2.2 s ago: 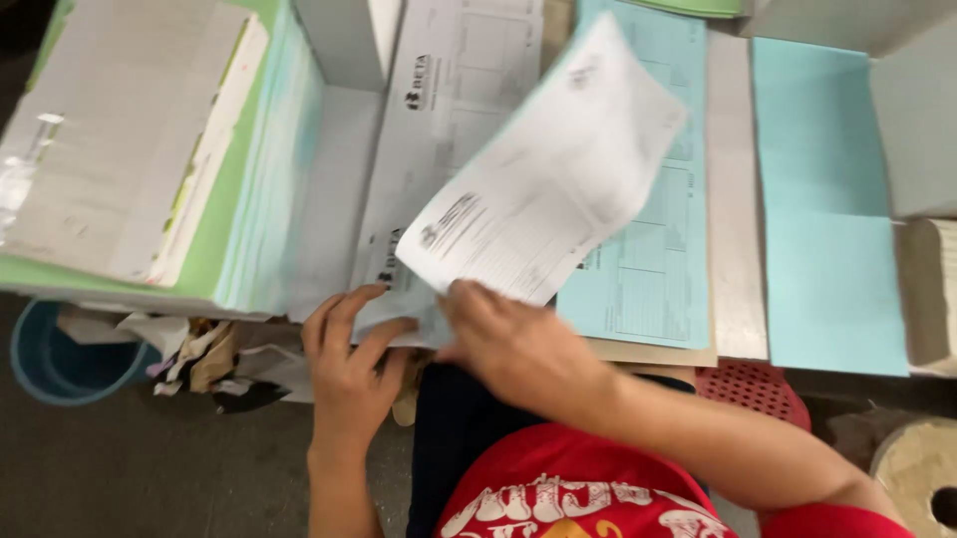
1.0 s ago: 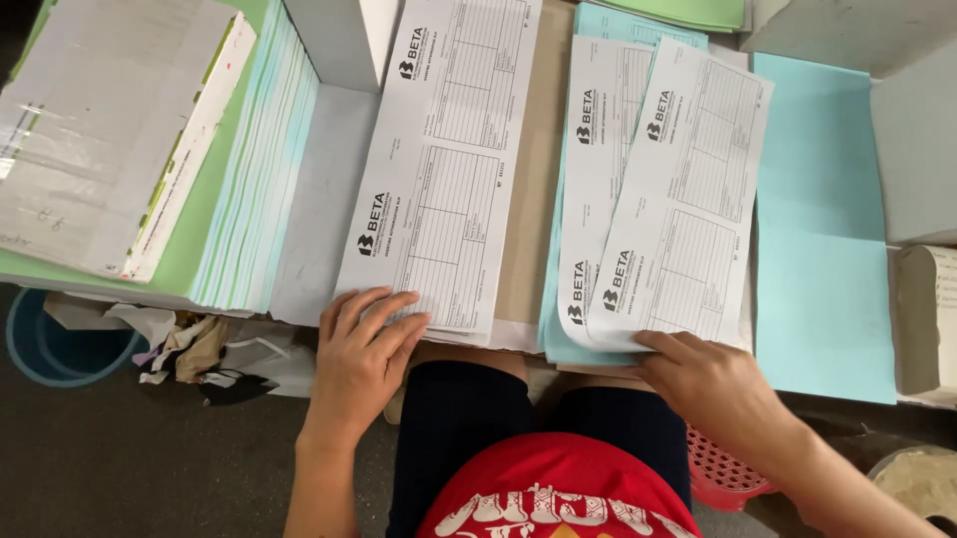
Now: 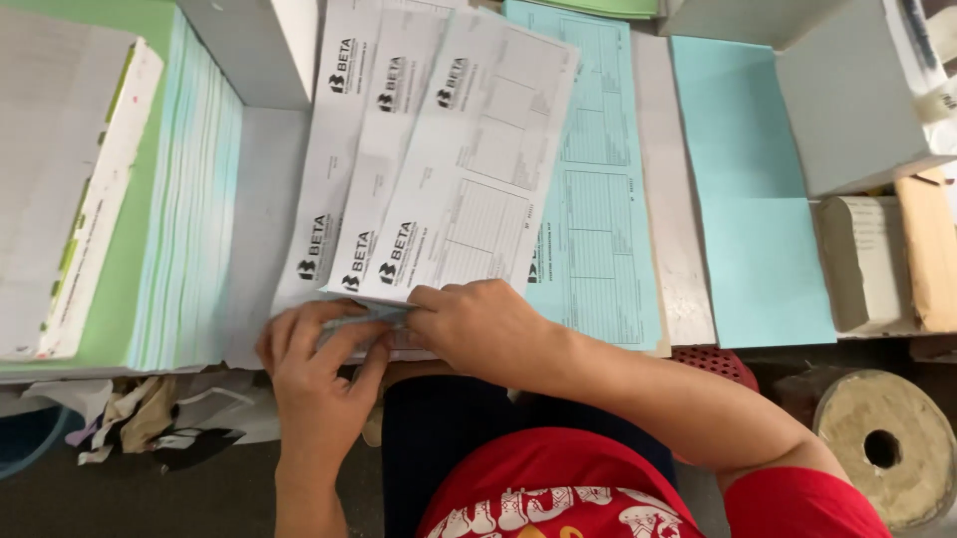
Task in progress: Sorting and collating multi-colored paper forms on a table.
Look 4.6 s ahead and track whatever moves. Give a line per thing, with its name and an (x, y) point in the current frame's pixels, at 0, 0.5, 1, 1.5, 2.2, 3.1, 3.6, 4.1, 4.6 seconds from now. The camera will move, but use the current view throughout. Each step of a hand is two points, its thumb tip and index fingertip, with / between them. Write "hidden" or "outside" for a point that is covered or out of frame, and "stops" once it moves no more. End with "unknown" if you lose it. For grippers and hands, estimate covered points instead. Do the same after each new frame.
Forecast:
bunch of white and blue paper forms: (456, 172) (482, 187) (604, 171) (584, 111) (446, 119) (609, 176) (575, 107) (455, 163) (546, 208)
left hand: (388, 345)/(380, 330) (396, 358)/(388, 324) (380, 348)/(375, 342) (396, 363)/(376, 353) (402, 375)/(386, 326) (384, 347)/(375, 339) (390, 350)/(379, 341) (406, 337)/(383, 315) (397, 360)/(384, 346)
right hand: (416, 346)/(434, 325) (549, 317)/(520, 309) (634, 360)/(627, 341) (592, 245)/(557, 201) (543, 256)/(513, 239) (643, 340)/(638, 330) (617, 214)/(604, 170) (436, 331)/(452, 319) (600, 367)/(596, 344)

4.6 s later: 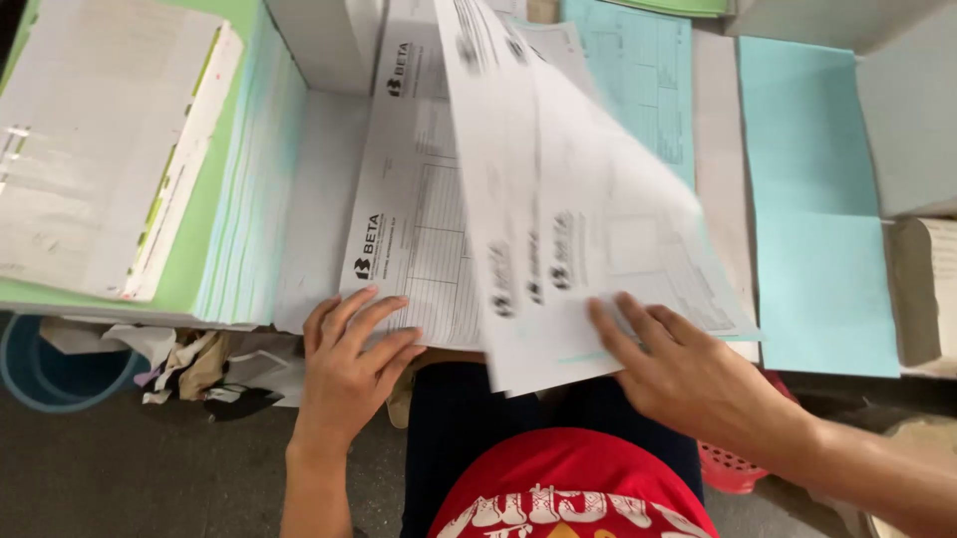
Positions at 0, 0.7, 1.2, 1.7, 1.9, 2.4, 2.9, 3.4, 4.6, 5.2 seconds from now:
bunch of white and blue paper forms: (576, 209) (626, 162) (490, 159) (505, 136) (607, 196) (626, 186) (632, 140) (511, 131) (640, 170) (523, 143)
left hand: (422, 349)/(411, 335) (413, 348)/(410, 335) (428, 350)/(429, 336) (438, 352)/(411, 309) (424, 346)/(428, 314) (418, 337)/(413, 331) (435, 340)/(430, 334) (433, 327)/(398, 293) (427, 341)/(412, 329) (434, 338)/(432, 324)
right hand: (621, 370)/(618, 346) (662, 338)/(660, 325) (484, 317)/(500, 292) (595, 284)/(550, 256) (647, 373)/(637, 344) (681, 352)/(681, 335) (649, 247)/(640, 220) (551, 289)/(529, 261) (679, 336)/(700, 329) (549, 283)/(560, 265)

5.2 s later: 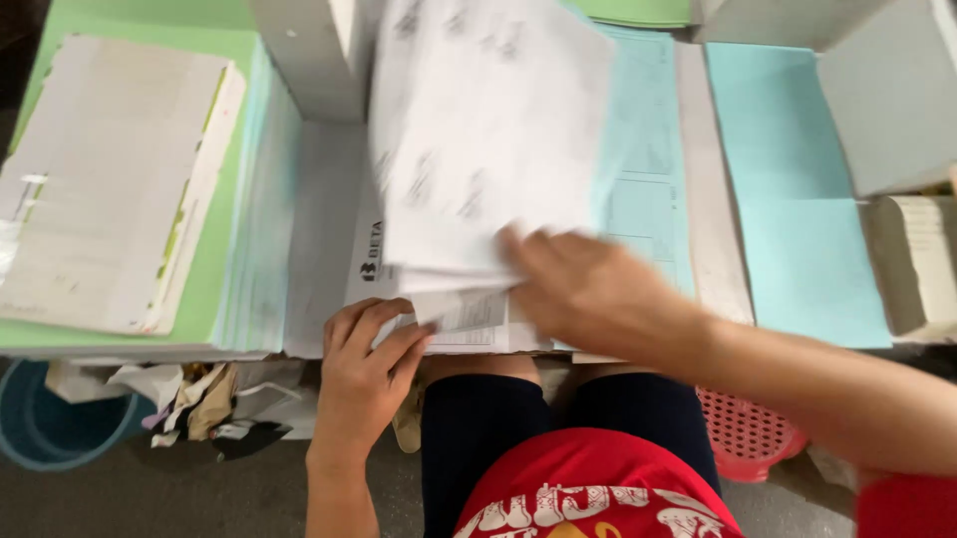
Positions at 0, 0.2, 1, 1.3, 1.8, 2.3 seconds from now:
bunch of white and blue paper forms: (493, 142) (487, 169) (545, 174) (561, 170) (606, 181) (636, 169)
left hand: (428, 345)/(425, 331) (428, 338)/(426, 322) (399, 314)/(367, 289) (491, 332)/(475, 298) (493, 329)/(490, 303) (466, 335)/(463, 316)
right hand: (535, 275)/(543, 255) (479, 352)/(503, 326) (634, 316)/(621, 300) (653, 303)/(576, 260) (646, 354)/(653, 339) (656, 329)/(656, 321)

